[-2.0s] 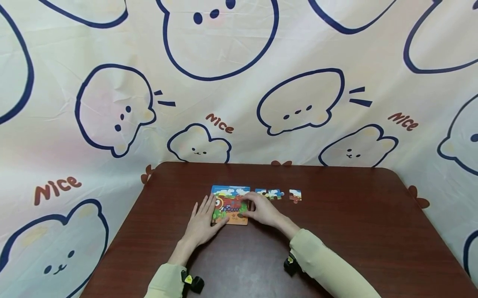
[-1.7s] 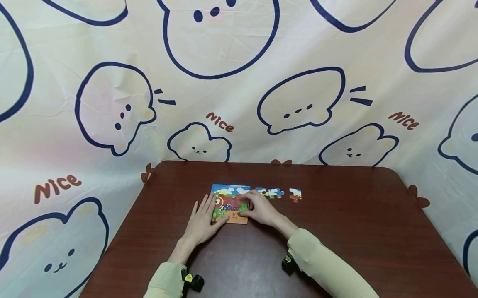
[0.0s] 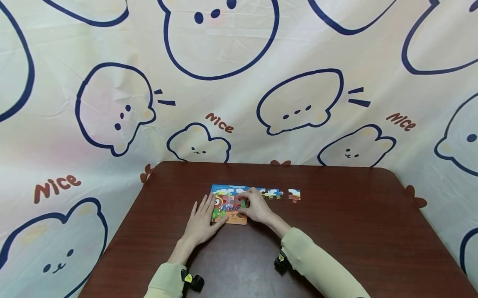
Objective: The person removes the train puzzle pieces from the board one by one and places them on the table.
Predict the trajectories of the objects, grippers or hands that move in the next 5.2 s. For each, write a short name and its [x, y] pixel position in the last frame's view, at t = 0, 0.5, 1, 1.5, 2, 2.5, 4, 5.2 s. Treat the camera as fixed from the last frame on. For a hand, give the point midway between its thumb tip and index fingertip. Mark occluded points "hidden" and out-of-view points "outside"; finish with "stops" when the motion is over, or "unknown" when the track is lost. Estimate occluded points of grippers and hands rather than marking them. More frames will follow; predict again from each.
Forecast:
red and green puzzle piece: [241, 204] [241, 203] [241, 204] [240, 204] [240, 203] [239, 202] [277, 205] [294, 209]
right hand: [232, 204] [232, 203] [232, 203] [232, 202] [231, 203] [232, 202] [273, 204] [292, 209]

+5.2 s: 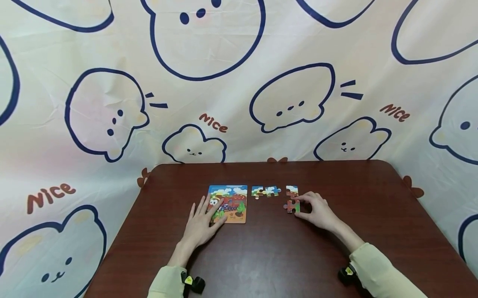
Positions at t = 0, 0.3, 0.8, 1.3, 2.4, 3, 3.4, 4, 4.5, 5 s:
red puzzle piece with blue wheels: [227, 204] [227, 204] [227, 204] [227, 204] [227, 204] [227, 204] [227, 203] [227, 202] [228, 200] [250, 202]
right hand: [289, 206] [291, 207] [291, 204] [271, 197] [226, 203] [224, 203] [225, 203] [222, 199] [225, 199] [247, 200]

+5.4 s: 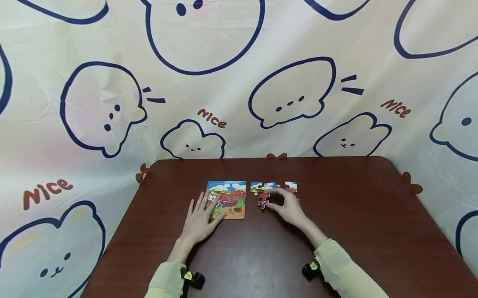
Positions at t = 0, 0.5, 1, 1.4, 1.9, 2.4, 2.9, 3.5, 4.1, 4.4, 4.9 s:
right hand: [262, 198] [269, 198] [271, 199] [270, 194] [240, 192] [220, 197] [212, 198] stops

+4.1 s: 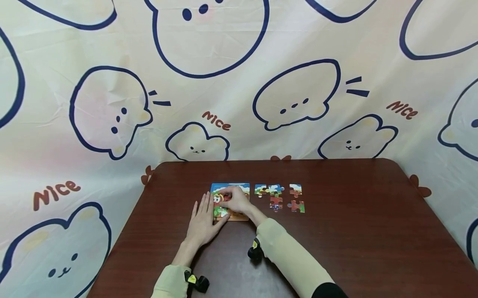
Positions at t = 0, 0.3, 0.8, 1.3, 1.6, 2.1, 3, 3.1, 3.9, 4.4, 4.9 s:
train face puzzle piece: [218, 199] [218, 199] [218, 198] [219, 199] [219, 198] [219, 197] [220, 193] [221, 192] [251, 196] [261, 202] [263, 204]
right hand: [213, 198] [212, 199] [214, 199] [213, 198] [213, 200] [214, 197] [217, 192] [220, 191] [247, 197] [257, 203] [260, 205]

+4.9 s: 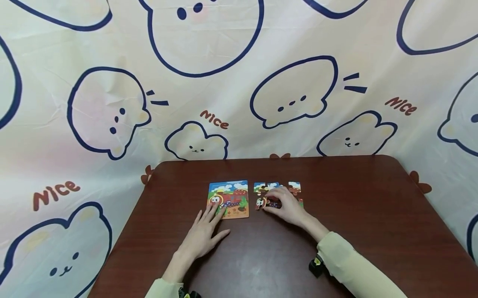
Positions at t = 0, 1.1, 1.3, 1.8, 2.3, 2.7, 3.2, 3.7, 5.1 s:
right hand: [259, 203] [252, 202] [244, 205] [234, 210] [235, 209] [233, 209] [230, 212] [230, 212] [244, 206]

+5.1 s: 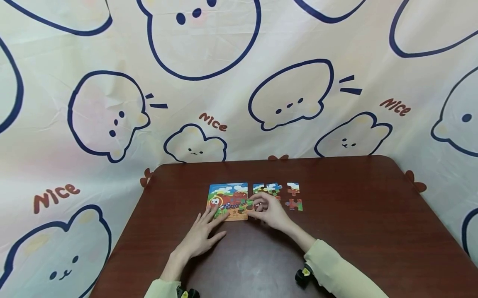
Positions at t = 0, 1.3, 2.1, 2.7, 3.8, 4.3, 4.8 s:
orange corner puzzle piece with bush: [246, 209] [296, 219] stops
right hand: [243, 207] [291, 219] [294, 222] [287, 214] [230, 209] [224, 213] [224, 210]

